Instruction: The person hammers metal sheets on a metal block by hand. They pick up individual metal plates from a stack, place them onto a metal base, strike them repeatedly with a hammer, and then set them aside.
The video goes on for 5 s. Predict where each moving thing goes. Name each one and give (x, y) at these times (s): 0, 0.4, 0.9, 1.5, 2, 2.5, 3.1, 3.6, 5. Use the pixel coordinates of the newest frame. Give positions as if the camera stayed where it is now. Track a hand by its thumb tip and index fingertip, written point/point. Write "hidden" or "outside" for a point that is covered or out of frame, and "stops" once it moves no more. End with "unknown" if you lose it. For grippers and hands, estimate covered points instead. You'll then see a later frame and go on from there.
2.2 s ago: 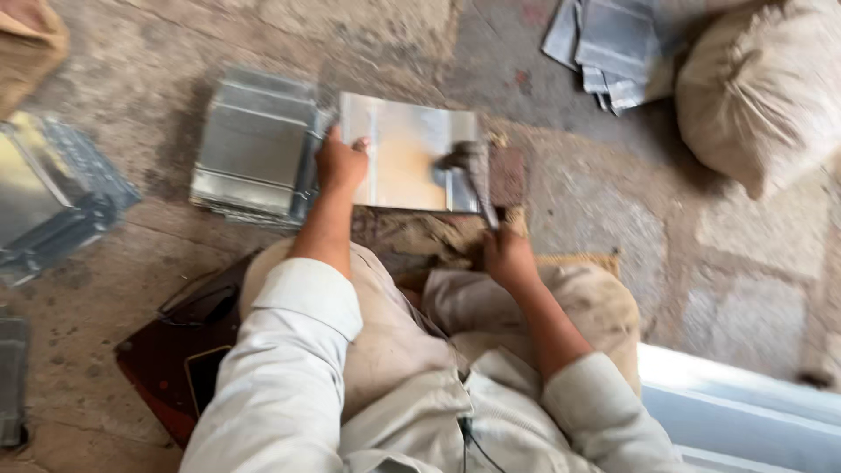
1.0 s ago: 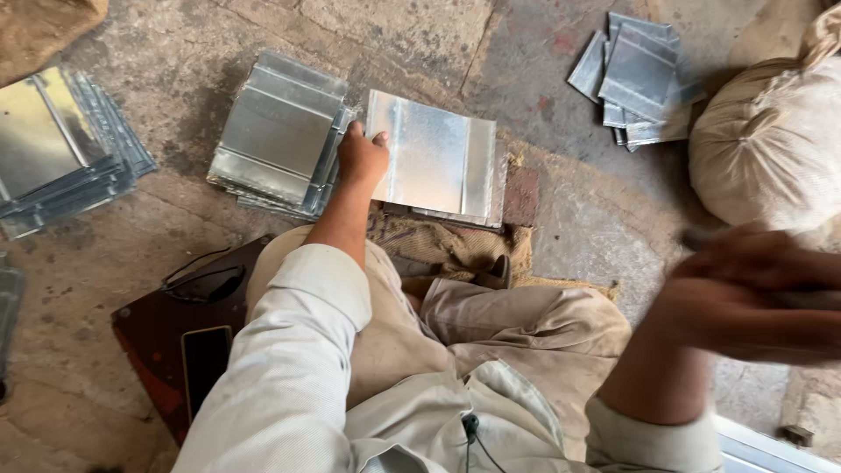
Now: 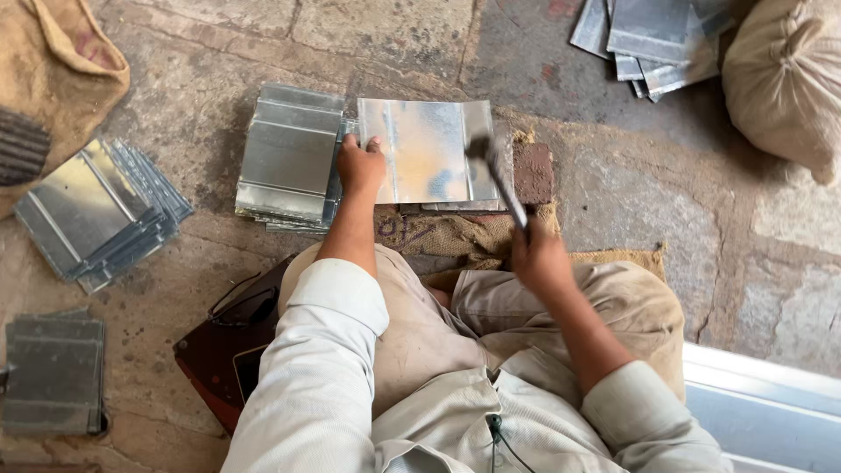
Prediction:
ball-peen hammer: (505, 191) (784, 222) (648, 90) (509, 160) (504, 203) (730, 203) (489, 210) (650, 114) (583, 133)
ribbed shiny metal sheet: (426, 151) (425, 150) (424, 144) (413, 144) (410, 141) (410, 142) (407, 140) (421, 159) (413, 165)
left hand: (377, 137)/(361, 139) (376, 138)/(359, 141) (371, 135)/(356, 137) (359, 132)/(348, 139) (356, 133)/(350, 140) (355, 134)/(345, 141) (353, 132)/(347, 138) (391, 144)/(350, 143) (373, 145)/(357, 131)
right hand: (520, 223)/(524, 227) (703, 212)/(689, 207) (609, 180)/(603, 186) (522, 213)/(533, 222) (517, 240)/(520, 238) (591, 225)/(600, 213) (503, 246)/(515, 250) (567, 168)/(565, 172) (558, 190)/(569, 185)

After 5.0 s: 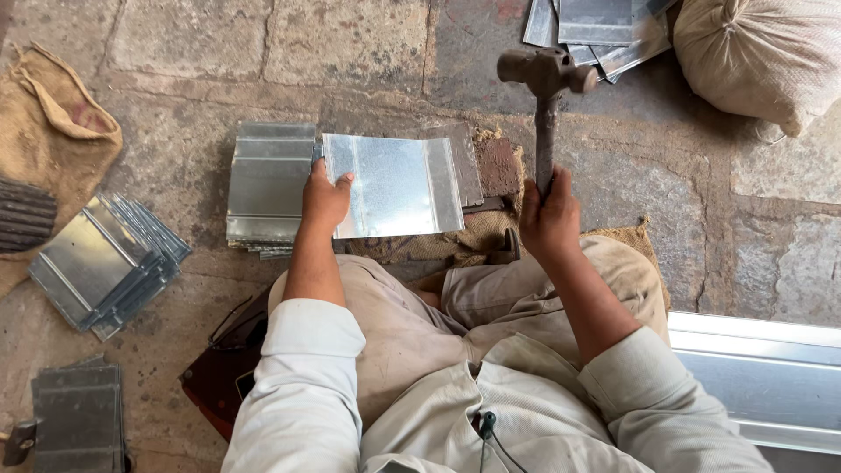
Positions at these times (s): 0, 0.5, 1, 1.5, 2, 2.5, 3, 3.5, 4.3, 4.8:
ball-peen hammer: (544, 131) (490, 165) (481, 184) (503, 183) (512, 197) (520, 197) (741, 176) (485, 106) (585, 91) (488, 154)
ribbed shiny metal sheet: (392, 185) (391, 180) (389, 178) (386, 172) (392, 140) (415, 182) (413, 195) (413, 196) (412, 195) (409, 189)
left hand: (350, 173)/(334, 161) (345, 170)/(330, 156) (341, 168)/(328, 155) (334, 166)/(323, 161) (341, 162)/(334, 153) (349, 196)/(335, 162) (386, 211)/(343, 166) (387, 214)/(346, 166) (386, 210)/(343, 165) (388, 207)/(337, 165)
right hand: (529, 190)/(540, 183) (498, 211)/(509, 195) (502, 219)/(509, 207) (506, 224)/(509, 226) (508, 217)/(511, 227) (513, 226)/(518, 232) (627, 163)/(638, 165) (503, 169)/(508, 169) (565, 136)/(568, 147) (507, 202)/(510, 199)

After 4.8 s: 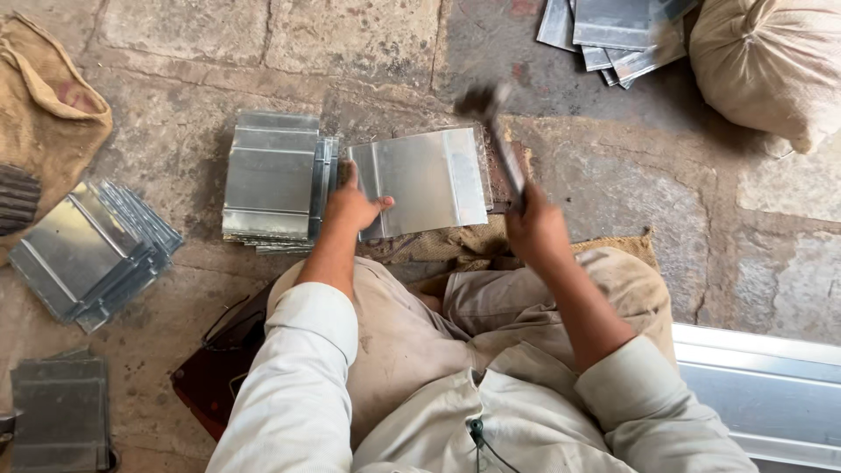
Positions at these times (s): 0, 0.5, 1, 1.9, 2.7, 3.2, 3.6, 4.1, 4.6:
ball-peen hammer: (503, 151) (566, 167) (791, 154) (648, 194) (484, 203) (770, 245) (554, 132) (490, 203) (762, 195)
right hand: (520, 201)/(523, 199) (535, 203)/(536, 198) (686, 152)/(701, 164) (558, 210)/(554, 209) (521, 233)/(524, 225) (627, 203)/(638, 186) (561, 205)/(559, 205) (520, 243)/(524, 238) (668, 217)/(648, 184)

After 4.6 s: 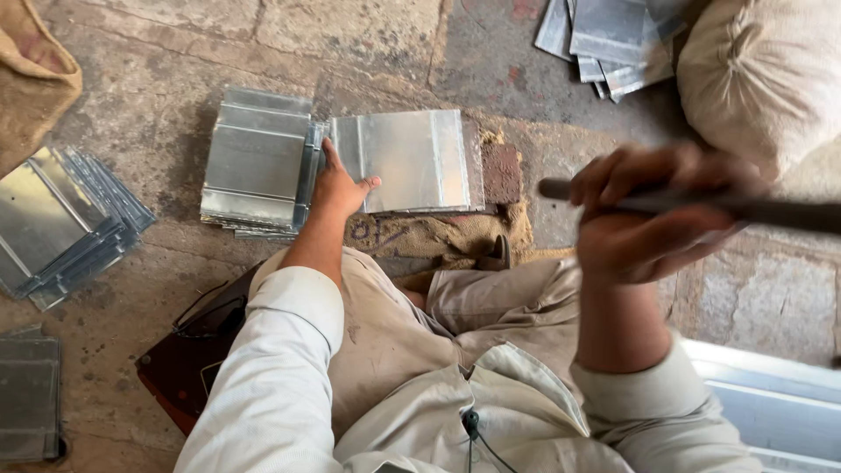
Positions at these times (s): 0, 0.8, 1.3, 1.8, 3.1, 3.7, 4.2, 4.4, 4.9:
ball-peen hammer: (756, 210) (615, 219) (669, 148) (497, 160) (528, 181) (543, 195) (504, 207) (538, 200) (497, 191)
ribbed shiny metal sheet: (399, 160) (402, 159) (399, 160) (397, 158) (424, 148) (424, 145) (426, 142) (422, 143) (418, 151)
left hand: (378, 180)/(319, 137) (378, 179)/(319, 136) (375, 179)/(315, 137) (374, 177)/(315, 135) (404, 165)/(366, 116) (403, 149)/(367, 110) (403, 147)/(368, 111) (400, 150)/(367, 114) (400, 158)/(367, 124)
right hand: (667, 225)/(649, 193) (531, 215)/(527, 197) (608, 204)/(585, 195) (509, 205)/(507, 218) (524, 204)/(517, 225) (529, 215)/(517, 230) (501, 226)/(500, 241) (515, 222)/(510, 234) (496, 211)/(495, 224)

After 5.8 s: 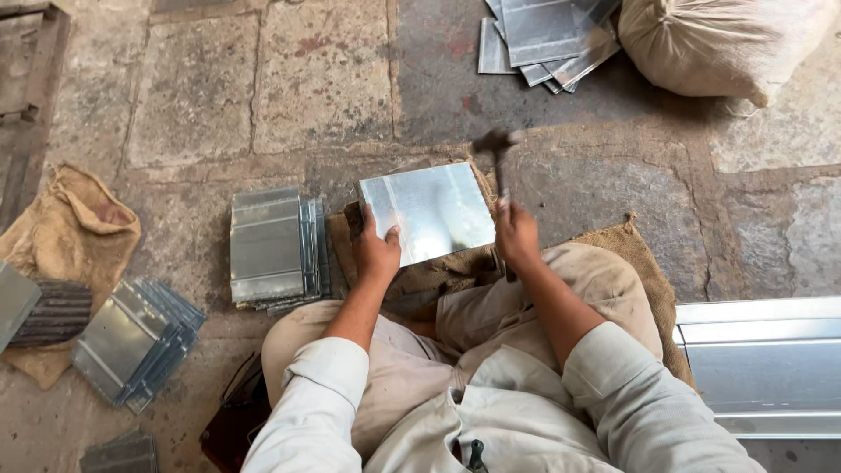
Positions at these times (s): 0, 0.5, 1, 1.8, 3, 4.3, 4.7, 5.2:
ball-peen hammer: (501, 181) (509, 160) (497, 168) (516, 196) (482, 205) (518, 189) (519, 202) (491, 210)
ribbed shiny metal sheet: (427, 213) (429, 209) (426, 213) (417, 179) (491, 8) stops
ribbed metal sheet with black marking: (267, 244) (267, 244) (267, 244) (267, 244) (267, 244) (275, 231) (255, 223) (359, 196)
left hand: (396, 226)/(364, 202) (401, 228)/(372, 206) (398, 230)/(366, 208) (351, 160)/(356, 161) (230, 267)/(238, 265) (276, 259)/(294, 279) (269, 232)/(281, 236) (309, 207)/(320, 214)
right hand: (499, 196)/(501, 213) (503, 189)/(503, 202) (491, 183)/(492, 200) (512, 185)/(509, 188) (480, 232)/(488, 232) (511, 208)/(514, 210) (504, 214)/(505, 219) (476, 219)/(478, 225)

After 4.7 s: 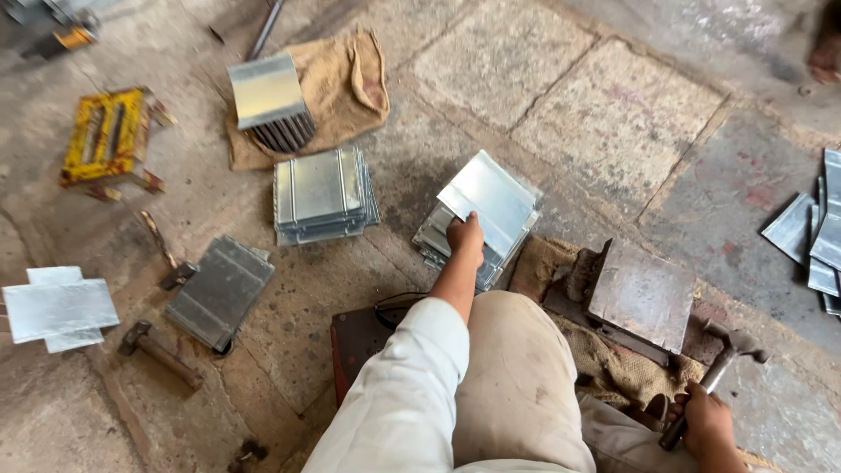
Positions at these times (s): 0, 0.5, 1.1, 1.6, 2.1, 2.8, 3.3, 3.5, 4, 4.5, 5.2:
ball-peen hammer: (715, 374) (694, 361) (691, 363) (687, 360) (694, 380) (696, 377) (697, 375) (704, 372) (796, 345) outside outside
ribbed metal sheet with black marking: (486, 201) (582, 250) (582, 277) (587, 273) (633, 295) (610, 290) (605, 294) (605, 294) (591, 292) stops
left hand: (474, 212)/(476, 220) (526, 222)/(522, 232) (541, 272)/(518, 239) (546, 251)/(538, 247) (569, 263)/(584, 263) (558, 289)/(542, 239) (568, 289)/(542, 234) (567, 289)/(544, 234) (560, 285)/(539, 232) (565, 286)/(540, 234) (569, 282)/(544, 230)
right hand: (689, 370)/(683, 374) (671, 356)/(667, 361) (667, 357)/(663, 368) (665, 360)/(662, 371) (671, 375)/(668, 384) (670, 373)/(671, 383) (670, 372)/(670, 379) (677, 375)/(677, 382) (757, 375)/(763, 379) (767, 344)/(774, 335) outside

